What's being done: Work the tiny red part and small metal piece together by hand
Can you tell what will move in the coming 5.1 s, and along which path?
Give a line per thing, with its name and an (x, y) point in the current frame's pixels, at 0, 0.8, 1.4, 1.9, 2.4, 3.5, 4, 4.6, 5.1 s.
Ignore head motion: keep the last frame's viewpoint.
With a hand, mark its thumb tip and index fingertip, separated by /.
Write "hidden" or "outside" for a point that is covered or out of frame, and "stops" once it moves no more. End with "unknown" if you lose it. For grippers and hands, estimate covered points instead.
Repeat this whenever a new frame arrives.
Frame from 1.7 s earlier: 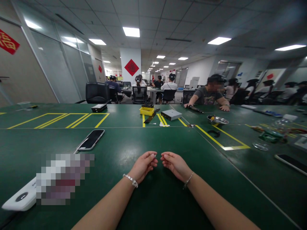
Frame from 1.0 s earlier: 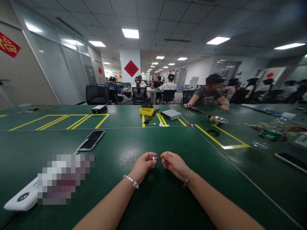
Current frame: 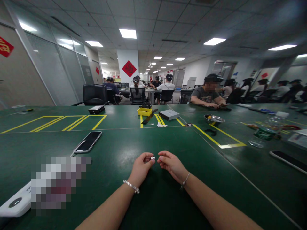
tiny red part: (158, 160) (155, 157) (165, 153) (202, 157) (232, 160) (232, 160) (232, 160) (232, 160) (225, 154)
small metal piece: (153, 158) (153, 159) (164, 153) (203, 156) (235, 159) hidden hidden hidden (151, 156)
left hand: (156, 161)/(154, 157) (155, 161)/(155, 160) (158, 166)/(156, 155) (154, 166)/(154, 161) (154, 166)/(154, 155) (155, 168)/(158, 159) (155, 169)/(159, 160) (159, 162)/(159, 162) (150, 156)/(152, 153)
right hand: (160, 157)/(160, 156) (158, 157)/(153, 157) (167, 149)/(165, 148) (228, 154)/(227, 153) (211, 146)/(209, 144) (225, 156)/(225, 158) (224, 151)/(223, 151) (160, 165)/(152, 161) (219, 151)/(222, 148)

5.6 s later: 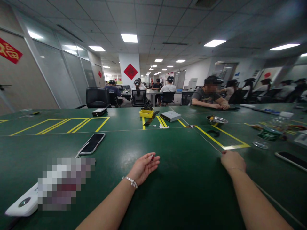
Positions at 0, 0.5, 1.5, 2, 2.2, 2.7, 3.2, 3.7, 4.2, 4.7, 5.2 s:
tiny red part: (224, 152) (162, 159) (160, 160) (163, 158) (162, 159) (160, 161) (157, 159) (159, 160) (185, 160) (211, 161) (237, 161)
small metal piece: (153, 157) (153, 157) (152, 156) (157, 158) (156, 160) (157, 161) (154, 161) (157, 161) (185, 161) (213, 161) (241, 161)
left hand: (152, 157)/(154, 154) (153, 157)/(154, 155) (151, 156)/(156, 157) (156, 162)/(154, 156) (157, 163)/(158, 158) (159, 164)/(160, 160) (157, 162)/(157, 160) (160, 164)/(159, 158) (157, 165)/(155, 157) (158, 167)/(157, 158) (160, 171)/(159, 160)
right hand: (221, 154)/(220, 154) (163, 157)/(163, 157) (163, 159)/(161, 159) (164, 157)/(163, 157) (163, 157)/(163, 158) (160, 159)/(160, 160) (160, 157)/(156, 158) (159, 158)/(158, 158) (229, 152)/(226, 150) (218, 147)/(215, 145) (167, 165)/(162, 157)

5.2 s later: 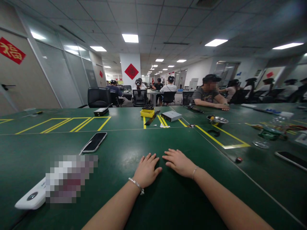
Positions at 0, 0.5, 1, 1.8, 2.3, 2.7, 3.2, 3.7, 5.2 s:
tiny red part: (237, 160) (237, 160) (237, 160) (237, 160) (211, 158) (189, 157) (163, 155) (162, 155) (162, 159)
small metal piece: (240, 160) (232, 159) (231, 153) (189, 154) (152, 154) (151, 154) (153, 155) (156, 156) (158, 160)
right hand: (168, 163)/(163, 156) (235, 161)/(230, 158) (232, 154)/(229, 152) (172, 159)/(166, 148) (229, 156)/(229, 157) (196, 147)/(195, 145) (164, 152)/(162, 154) (163, 156)/(162, 154) (162, 154)/(162, 158)

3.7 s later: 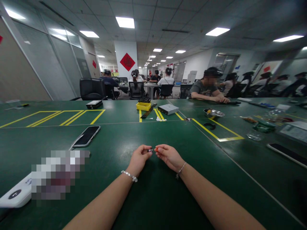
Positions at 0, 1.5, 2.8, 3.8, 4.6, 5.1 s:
tiny red part: (156, 149) (156, 152) (152, 149) hidden (229, 150) (229, 150)
small metal piece: (151, 150) (153, 154) (150, 152) hidden (229, 152) hidden
right hand: (158, 149)/(157, 148) (157, 147)/(157, 151) (154, 150)/(150, 149) unknown

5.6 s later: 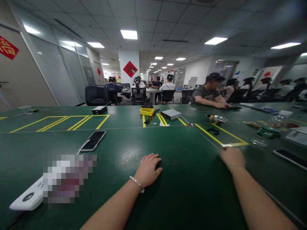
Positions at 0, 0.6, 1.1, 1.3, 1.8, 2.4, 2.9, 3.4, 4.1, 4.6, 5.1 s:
tiny red part: (234, 156) (234, 156) hidden hidden hidden (187, 157) (164, 162) (165, 161) (164, 162) (162, 159) (162, 159)
small metal piece: hidden hidden (151, 155) (151, 154) (153, 155) (154, 155) (154, 157) (156, 155) (156, 157) (156, 159) (158, 160)
left hand: (161, 168)/(162, 160) (161, 157)/(162, 158) (151, 149)/(151, 152) (151, 150)/(151, 152) (154, 154)/(155, 152) (157, 157)/(155, 155) (157, 160)/(156, 156) (155, 154)/(157, 158) (156, 156)/(157, 160) (157, 162)/(156, 159) (158, 162)/(157, 162)
right hand: (219, 148)/(217, 148) (159, 161)/(154, 157) unknown

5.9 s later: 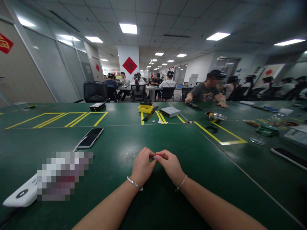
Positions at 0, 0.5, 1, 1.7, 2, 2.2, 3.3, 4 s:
tiny red part: (155, 155) hidden hidden (231, 154) (231, 154) (231, 154) (231, 154) hidden
small metal piece: (153, 157) (217, 146) (222, 149) (230, 154) hidden hidden (165, 150) hidden
left hand: (155, 158)/(154, 158) (149, 153)/(147, 146) (151, 157)/(151, 151) (157, 167)/(160, 156) (157, 166)/(160, 158) (157, 166)/(160, 158) (160, 160)/(161, 156) (155, 152)/(156, 154)
right hand: (156, 156)/(155, 155) (218, 144)/(217, 144) unknown

